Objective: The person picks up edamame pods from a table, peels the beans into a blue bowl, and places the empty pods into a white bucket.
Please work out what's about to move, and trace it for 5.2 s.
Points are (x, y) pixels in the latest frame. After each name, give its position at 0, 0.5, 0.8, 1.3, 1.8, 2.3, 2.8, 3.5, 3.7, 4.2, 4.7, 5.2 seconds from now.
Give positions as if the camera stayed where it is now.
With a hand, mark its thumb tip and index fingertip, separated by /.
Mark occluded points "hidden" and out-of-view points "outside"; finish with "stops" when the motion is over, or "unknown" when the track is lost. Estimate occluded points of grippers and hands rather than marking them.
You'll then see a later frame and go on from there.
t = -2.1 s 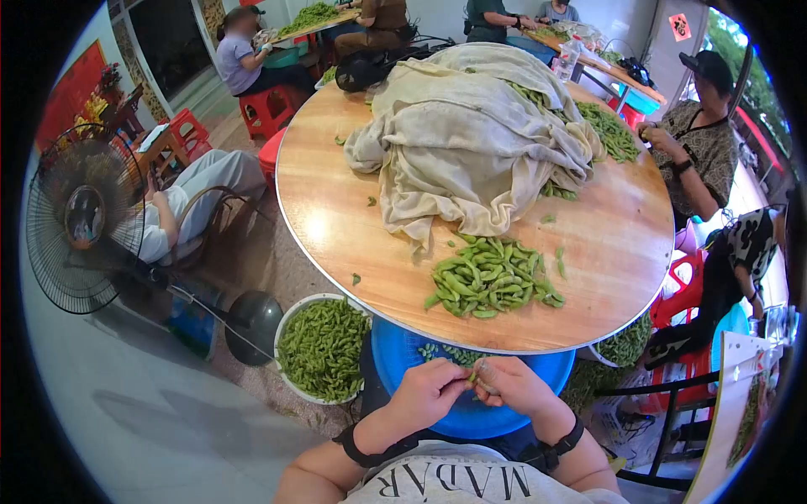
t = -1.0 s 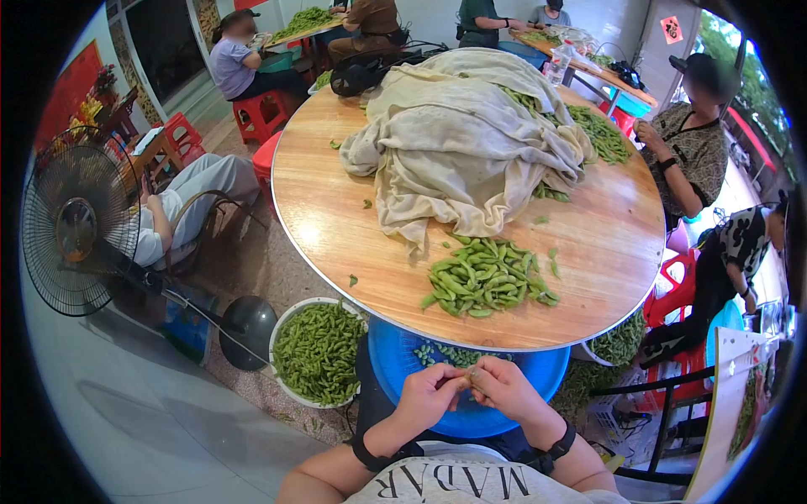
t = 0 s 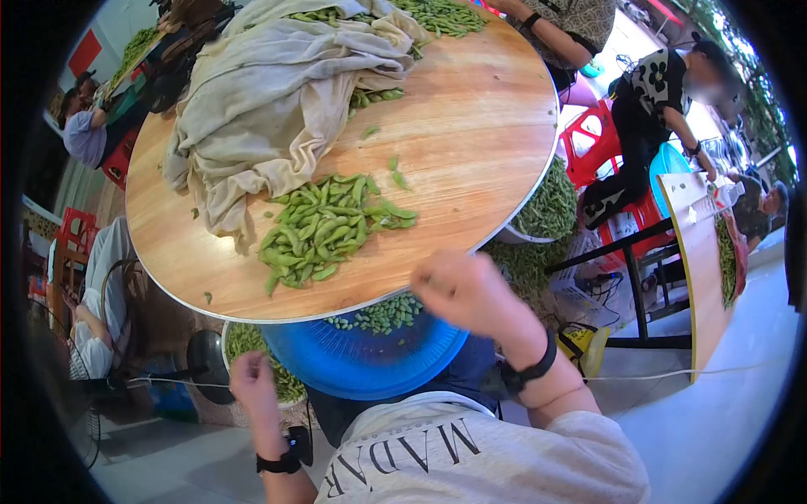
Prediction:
green edamame pod: (402, 213) (407, 226) (379, 330) (320, 341) (316, 343) (330, 344) (355, 351) (364, 346) (360, 352) (358, 342) (359, 345) hidden
left hand: (269, 359)/(261, 351) (346, 319)/(347, 297) (376, 336)/(379, 317) (333, 352)/(320, 339) (329, 353)/(315, 342) (337, 349)/(334, 343) (349, 343)/(357, 350) (361, 352)/(362, 348) (362, 349)/(359, 335) (355, 348)/(349, 330) (351, 352)/(350, 332) (238, 364)/(235, 352)
right hand: (419, 286)/(419, 279) (429, 239)/(430, 228) (396, 326)/(392, 315) (328, 319)/(342, 348) (325, 327)/(332, 344) (335, 337)/(343, 349) (366, 352)/(372, 354) (372, 341)/(372, 330) (368, 348)/(369, 337) (368, 343)/(364, 328) (370, 345)/(370, 339) (399, 174)/(414, 167)

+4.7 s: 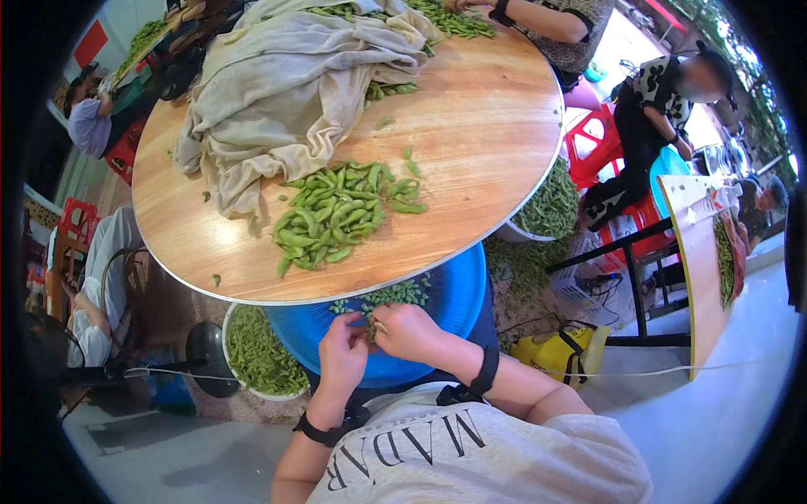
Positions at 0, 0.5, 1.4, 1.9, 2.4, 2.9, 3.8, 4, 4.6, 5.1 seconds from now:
green edamame pod: (414, 168) (407, 165) (360, 320) (350, 323) (358, 329) (361, 326) (363, 326) (369, 332) hidden hidden
left hand: (360, 338)/(359, 317) (244, 348)/(241, 337) (359, 333)/(358, 317) (352, 338)/(350, 330) (357, 336)/(355, 330) (360, 335)/(359, 332) (359, 314)/(367, 317) (365, 322)/(373, 322) (255, 356)/(251, 341) (339, 308)/(346, 294)
right hand: (380, 330)/(380, 325) (414, 162)/(428, 157) (368, 300)/(366, 329) (348, 320)/(362, 342) (353, 317)/(363, 342) (357, 322)/(372, 341) (365, 321)/(375, 326) (374, 335)/(385, 328) (430, 289)/(429, 286) (415, 179)/(413, 170)

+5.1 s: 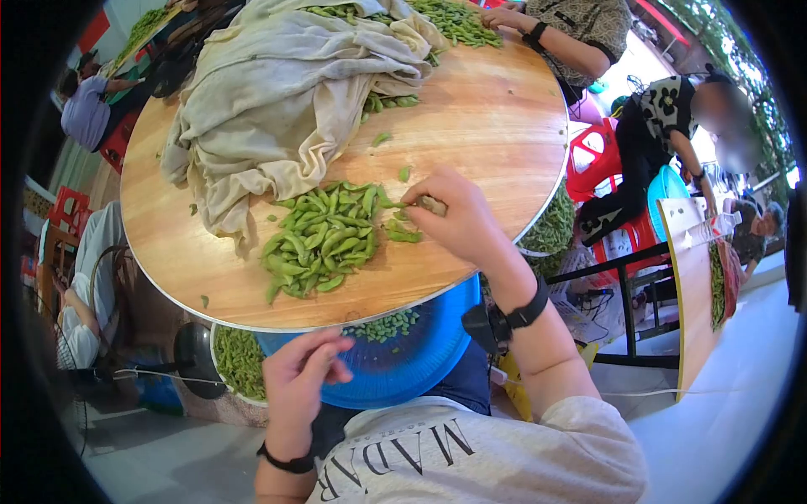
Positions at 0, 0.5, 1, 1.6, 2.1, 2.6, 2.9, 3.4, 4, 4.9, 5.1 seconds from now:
green edamame pod: (400, 205) (362, 289) (345, 335) (346, 341) (359, 345) (371, 348) (375, 345) (379, 370) (367, 354) (362, 349) (321, 349)
left hand: (330, 346)/(338, 330) (362, 302)/(360, 286) (354, 339)/(339, 327) (352, 348)/(345, 338) (353, 343)/(360, 344) (362, 344)/(370, 344) (372, 354)/(370, 344) (373, 373)/(374, 368) (367, 364)/(361, 358) (356, 355)/(360, 355) (309, 344)/(328, 347)
right hand: (414, 211)/(411, 200) (398, 278)/(381, 283) (352, 315)/(363, 335) (352, 326)/(365, 340) (361, 353)/(380, 349) (385, 333)/(390, 353) (385, 329)/(387, 348) (391, 370)/(386, 360) (374, 355)/(373, 355) (364, 358)/(370, 355) (385, 352)/(388, 344)

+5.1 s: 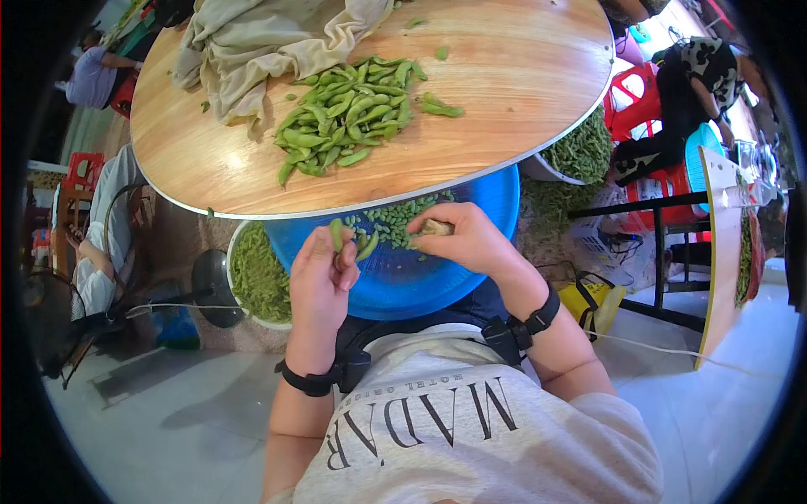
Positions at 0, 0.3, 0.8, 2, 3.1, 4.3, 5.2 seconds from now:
green edamame pod: (337, 234) (382, 247) (387, 243) (385, 249) (379, 256) (244, 276) hidden
green edamame pod: (444, 110) (444, 110) (444, 110) (444, 110) (444, 110) (443, 109) (427, 175)
left hand: (324, 229)/(346, 235) (345, 233)/(362, 238) (387, 253)/(383, 238) (368, 248)/(372, 250) (395, 260)/(387, 236) (249, 275)/(237, 252) (282, 229)/(278, 216)
right hand: (413, 244)/(417, 236) (399, 241)/(398, 243) (397, 226)/(401, 236) (396, 249)/(400, 250) (401, 255)/(402, 248) (450, 110)/(454, 94) (444, 169)/(440, 170)

